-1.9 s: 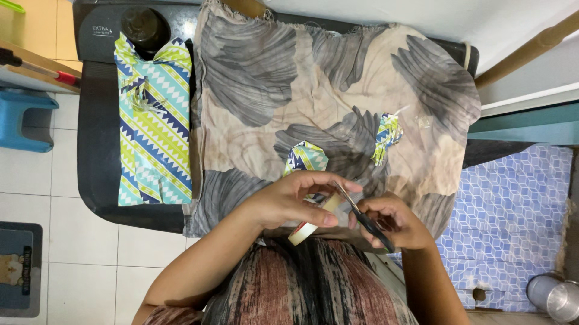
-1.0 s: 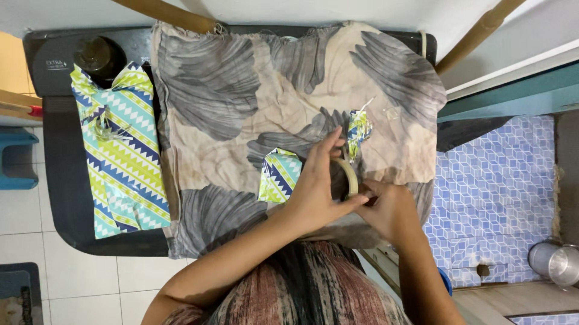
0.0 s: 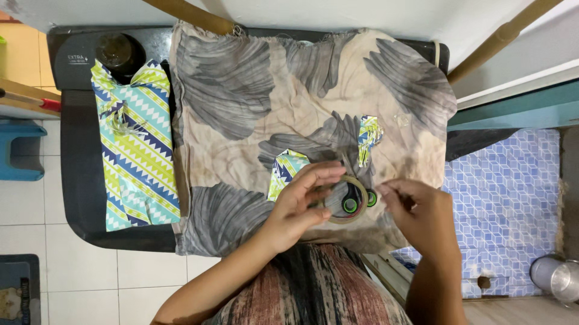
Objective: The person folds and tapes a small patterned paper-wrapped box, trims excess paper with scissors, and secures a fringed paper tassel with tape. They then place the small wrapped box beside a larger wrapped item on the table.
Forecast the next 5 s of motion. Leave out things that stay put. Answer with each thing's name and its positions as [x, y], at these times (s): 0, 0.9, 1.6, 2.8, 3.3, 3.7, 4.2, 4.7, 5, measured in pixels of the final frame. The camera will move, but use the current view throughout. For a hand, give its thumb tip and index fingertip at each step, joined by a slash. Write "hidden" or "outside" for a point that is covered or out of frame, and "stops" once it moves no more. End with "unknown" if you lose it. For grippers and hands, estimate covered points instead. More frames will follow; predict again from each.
small patterned wrapped box: [287, 172] [285, 180] [279, 174] [271, 185] [269, 183] [277, 183] stops
left hand: [327, 216]/[341, 172] [291, 184]/[265, 148] [284, 185]/[283, 170] [293, 188]/[287, 177] [294, 186]/[290, 171] [290, 189]/[293, 183] [295, 189]/[291, 183] [293, 197]/[292, 191] [296, 191]/[293, 188]
right hand: [383, 192]/[383, 186] [322, 184]/[329, 145] [313, 183]/[337, 154] [306, 179]/[319, 151] [309, 187]/[317, 163] [314, 184]/[327, 155] [326, 178]/[327, 172] [315, 176]/[314, 172] [315, 179]/[314, 175]

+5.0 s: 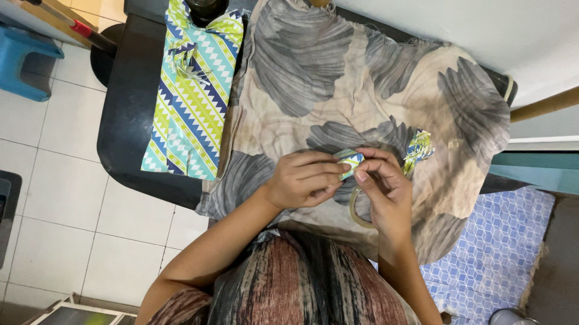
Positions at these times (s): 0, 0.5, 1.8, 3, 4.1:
small patterned wrapped box: [349, 164] [341, 168] [342, 165] [342, 158] [363, 167]
left hand: [340, 180]/[340, 176] [343, 180]/[334, 164] [342, 173]/[334, 146] [338, 165]/[333, 144] [359, 179]/[357, 146]
right hand: [358, 174]/[358, 170] [352, 173]/[353, 170] [353, 172]/[356, 163] [362, 162]/[372, 141] [381, 172]/[390, 146]

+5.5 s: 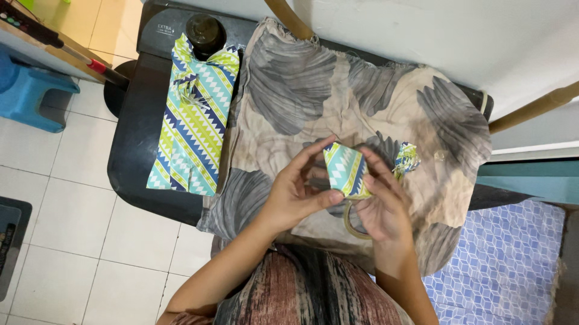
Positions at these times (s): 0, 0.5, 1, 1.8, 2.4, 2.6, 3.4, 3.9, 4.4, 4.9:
small patterned wrapped box: [346, 171] [336, 175] [344, 181] [334, 156] [329, 151] stops
fringed paper tassel: [406, 160] [406, 160] [406, 160] [406, 160] [402, 166] [400, 168] [401, 176] [332, 178] [359, 181] [376, 176]
left hand: [336, 200]/[329, 144] [341, 202]/[328, 145] [334, 203]/[331, 149] [325, 169]/[311, 135] [396, 158]/[411, 132] [399, 152]/[410, 142] [388, 189]/[394, 179] [329, 172]/[330, 161] [348, 177]/[353, 164] [362, 195]/[372, 183]
right hand: [369, 177]/[360, 151] [360, 181]/[349, 161] [356, 187]/[380, 162] [345, 178]/[352, 154] [415, 154]/[418, 143] [412, 154]/[418, 147] [407, 196]/[421, 200] [344, 174]/[346, 163] [374, 205]/[383, 192] [373, 215]/[378, 206]

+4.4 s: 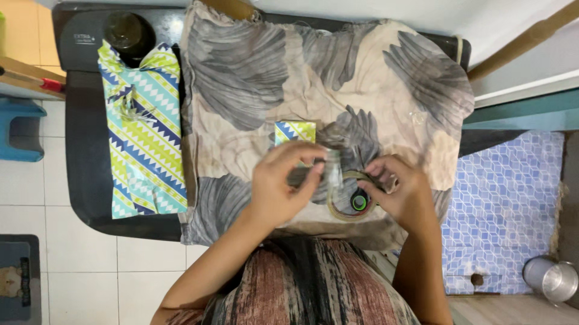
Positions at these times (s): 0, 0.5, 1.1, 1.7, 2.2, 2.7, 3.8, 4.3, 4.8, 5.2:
roll of clear tape: [353, 196] [346, 210] [345, 186] [328, 175] [328, 185] [328, 184] [323, 182] [324, 185] stops
fringed paper tassel: [332, 169] [350, 160] stops
left hand: [321, 165]/[322, 152] [339, 182]/[348, 167] [332, 192]/[338, 177] [323, 185]/[320, 169] [335, 191]/[319, 179] [338, 191]/[320, 179] [332, 186]/[317, 179] [334, 189]/[320, 181] [333, 192]/[319, 184] [326, 183]/[314, 177]
right hand: [360, 185]/[368, 170] [362, 195]/[365, 185] [378, 191]/[367, 178] [354, 190]/[346, 191] [359, 201]/[341, 196] [354, 196]/[341, 195] [337, 205]/[332, 196] [344, 203]/[333, 201] [348, 200]/[335, 202] [349, 203]/[331, 204]

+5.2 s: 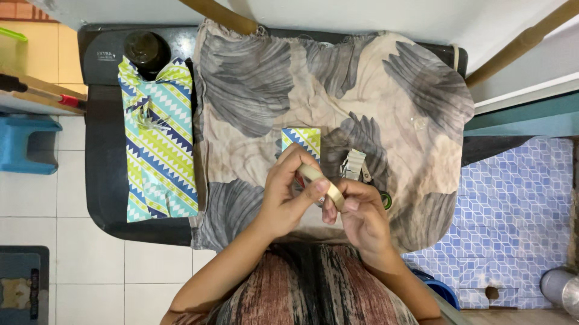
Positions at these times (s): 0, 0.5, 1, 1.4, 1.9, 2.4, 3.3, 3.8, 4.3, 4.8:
roll of clear tape: [322, 188] [320, 181] [320, 186] [320, 191] [326, 194] [327, 199] [331, 205] [335, 210] [325, 220] [324, 219]
black and green scissors: [371, 183] hidden hidden hidden hidden hidden [371, 187] [399, 215] [387, 227] [381, 226]
left hand: [327, 182]/[316, 177] [334, 214]/[342, 154] [340, 217]/[340, 152] [338, 219]/[335, 159] [337, 219]/[337, 168] [341, 205]/[345, 168] [342, 203]/[348, 174] [349, 216]/[357, 175] [343, 223]/[362, 187] [342, 223]/[361, 188]
right hand: [351, 203]/[334, 204] [337, 190]/[338, 181] [344, 186]/[343, 175] [338, 179]/[340, 178] [351, 166]/[351, 171] [353, 161]/[356, 161] [364, 206]/[380, 181] [389, 240]/[380, 205] [399, 262]/[370, 226] [390, 257]/[368, 226]

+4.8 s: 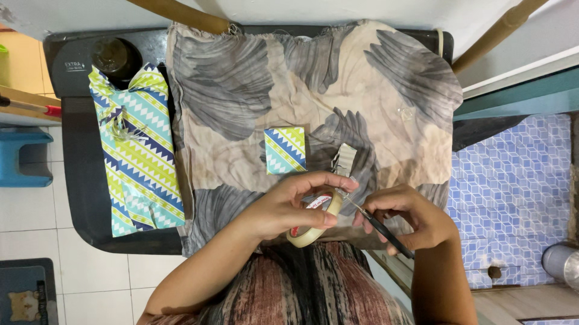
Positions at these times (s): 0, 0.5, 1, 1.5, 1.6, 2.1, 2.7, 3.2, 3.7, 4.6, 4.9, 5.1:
roll of clear tape: [315, 220] [317, 222] [314, 204] [362, 175] [371, 173] [402, 149] [399, 142] stops
black and green scissors: [375, 224] [372, 223] [381, 219] [383, 171] [387, 171] [382, 176] [382, 176] hidden hidden hidden hidden hidden
left hand: [333, 223]/[353, 186] [334, 225]/[356, 191] [326, 210]/[340, 156] [384, 189]/[353, 117] [394, 187]/[361, 114] [393, 156]/[375, 108] [343, 190]/[367, 157] [315, 177]/[331, 153] [332, 191]/[338, 173] [330, 178]/[319, 149] [333, 180]/[322, 149] [323, 194]/[317, 147]
right hand: [385, 255]/[363, 224] [386, 241]/[360, 223] [381, 242]/[365, 214] [380, 186]/[390, 178] [386, 187]/[389, 178] [409, 167]/[416, 143] [384, 166]/[383, 150] [356, 175]/[353, 175] [359, 181]/[350, 182] [342, 180]/[342, 169] [340, 182]/[342, 169] [343, 184]/[346, 168]

